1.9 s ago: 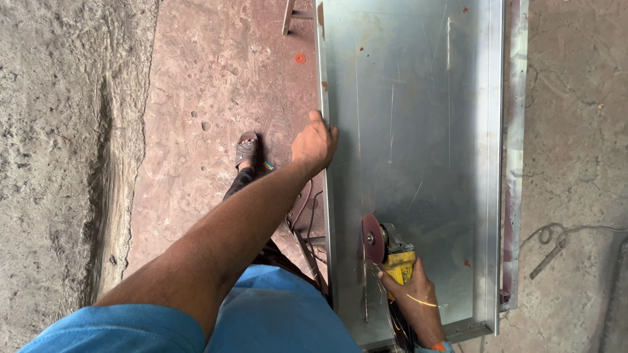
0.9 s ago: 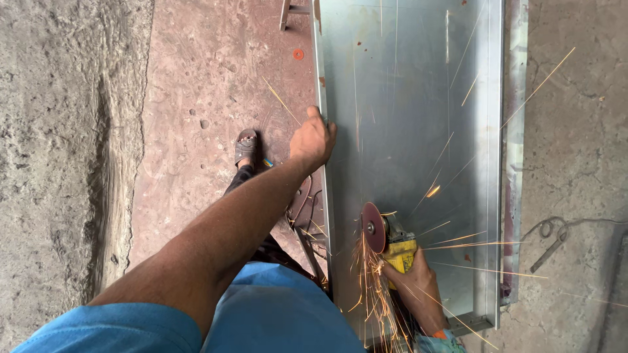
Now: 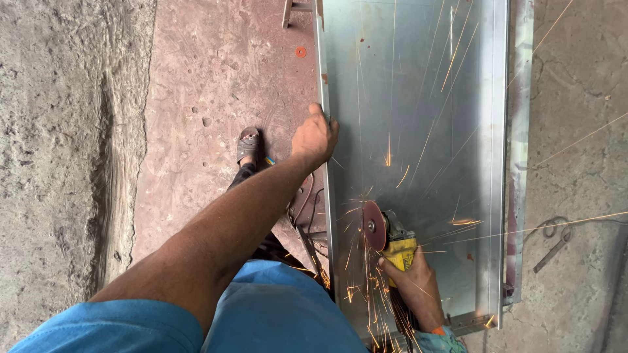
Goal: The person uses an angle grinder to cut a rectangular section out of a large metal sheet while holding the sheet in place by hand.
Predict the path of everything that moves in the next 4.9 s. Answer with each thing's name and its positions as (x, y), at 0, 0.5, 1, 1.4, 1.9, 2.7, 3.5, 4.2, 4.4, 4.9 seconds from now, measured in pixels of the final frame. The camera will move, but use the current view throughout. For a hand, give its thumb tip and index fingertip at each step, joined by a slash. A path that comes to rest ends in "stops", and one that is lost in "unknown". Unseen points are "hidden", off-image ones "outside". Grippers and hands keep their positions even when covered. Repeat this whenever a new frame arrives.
yellow angle grinder: (399, 252) (400, 246) (399, 248) (399, 244) (398, 242) (409, 243) (398, 244) (397, 238) stops
right hand: (381, 260)/(399, 251) (381, 254)/(401, 245) (380, 255)/(399, 242) (381, 251)/(399, 240) (380, 249)/(396, 237) (390, 248)/(409, 239) (380, 250)/(399, 240) (379, 245)/(400, 236) stops

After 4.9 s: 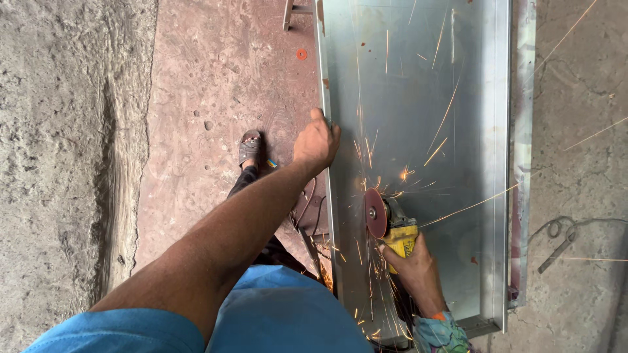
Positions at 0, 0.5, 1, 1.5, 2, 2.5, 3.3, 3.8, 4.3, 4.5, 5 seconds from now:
yellow angle grinder: (400, 239) (403, 233) (402, 232) (403, 228) (403, 228) (402, 222) (403, 216) (403, 212) (401, 213) (402, 209) (401, 207)
right hand: (382, 248)/(403, 239) (384, 241)/(406, 230) (384, 239)/(404, 229) (383, 236)/(402, 222) (384, 236)/(404, 223) (382, 230)/(404, 215) (383, 223)/(405, 208) (383, 219)/(404, 207) (382, 220)/(402, 206) (383, 215)/(404, 202) (382, 213)/(404, 203)

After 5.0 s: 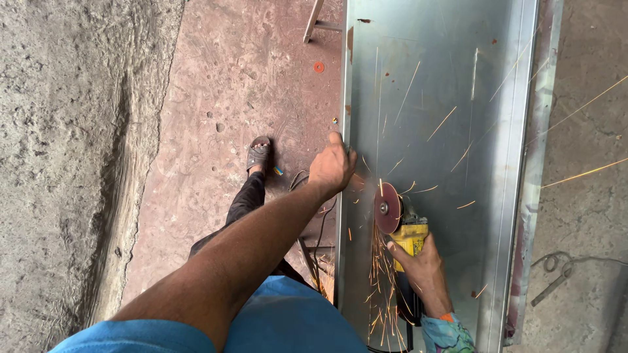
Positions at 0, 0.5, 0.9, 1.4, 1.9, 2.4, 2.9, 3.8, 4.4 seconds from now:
yellow angle grinder: (409, 238) (409, 233) (411, 226) (411, 222) (411, 217) (409, 219) (413, 208) (411, 202) (411, 195)
right hand: (390, 243)/(412, 234) (391, 240)/(412, 228) (392, 232)/(414, 222) (392, 227)/(413, 214) (391, 223)/(413, 210) (390, 225)/(412, 214) (392, 214)/(414, 201) (392, 209)/(415, 196) (393, 202)/(415, 190)

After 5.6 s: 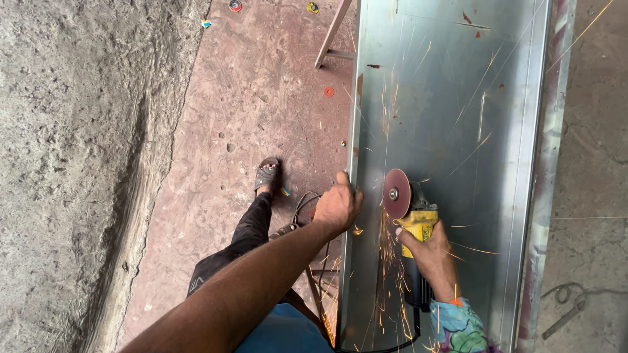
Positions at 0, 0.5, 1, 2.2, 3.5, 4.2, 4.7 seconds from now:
yellow angle grinder: (418, 225) (416, 223) (419, 211) (460, 245) (454, 318) (443, 220) (420, 208)
left hand: (359, 191)/(344, 187) (362, 192)/(350, 187) (360, 191)/(344, 187) (343, 195)/(343, 184) (270, 178)/(276, 173) (366, 105)/(350, 115) (366, 97)/(347, 113)
right hand: (398, 231)/(422, 218) (398, 229)/(421, 218) (401, 217)/(424, 205) (446, 242)/(460, 230) (454, 307)/(459, 303) (423, 221)/(446, 211) (401, 212)/(421, 206)

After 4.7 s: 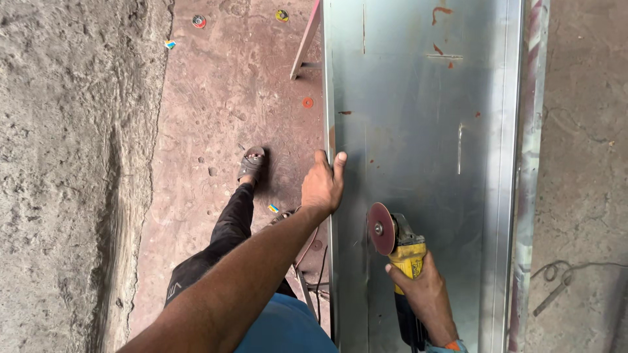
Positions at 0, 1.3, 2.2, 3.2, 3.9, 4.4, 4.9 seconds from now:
yellow angle grinder: (406, 259) (404, 254) (403, 248) (403, 238) (403, 229) (402, 227) (402, 221)
right hand: (388, 267)/(408, 254) (385, 263)/(405, 250) (384, 256)/(405, 246) (385, 247)/(404, 233) (384, 238)/(404, 226) (384, 236)/(404, 224) (383, 230)/(404, 217)

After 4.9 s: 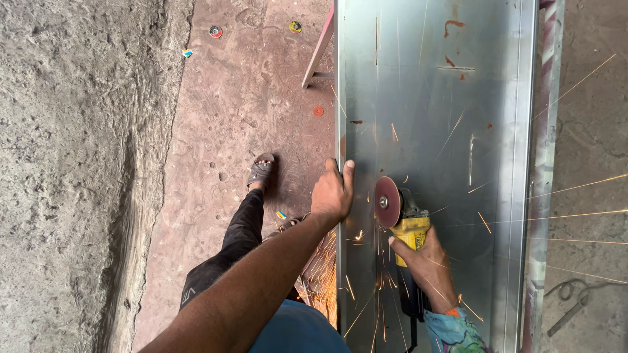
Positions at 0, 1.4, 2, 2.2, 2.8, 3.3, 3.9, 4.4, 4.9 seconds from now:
yellow angle grinder: (411, 231) (411, 217) (412, 214) (410, 214) (412, 204) (412, 197) (412, 190) (411, 186) (411, 180)
right hand: (392, 239)/(413, 227) (393, 227)/(416, 210) (392, 221)/(414, 206) (391, 221)/(412, 206) (393, 211)/(417, 197) (393, 203)/(414, 189) (393, 198)/(417, 186) (392, 194)/(414, 182) (391, 187)/(413, 176)

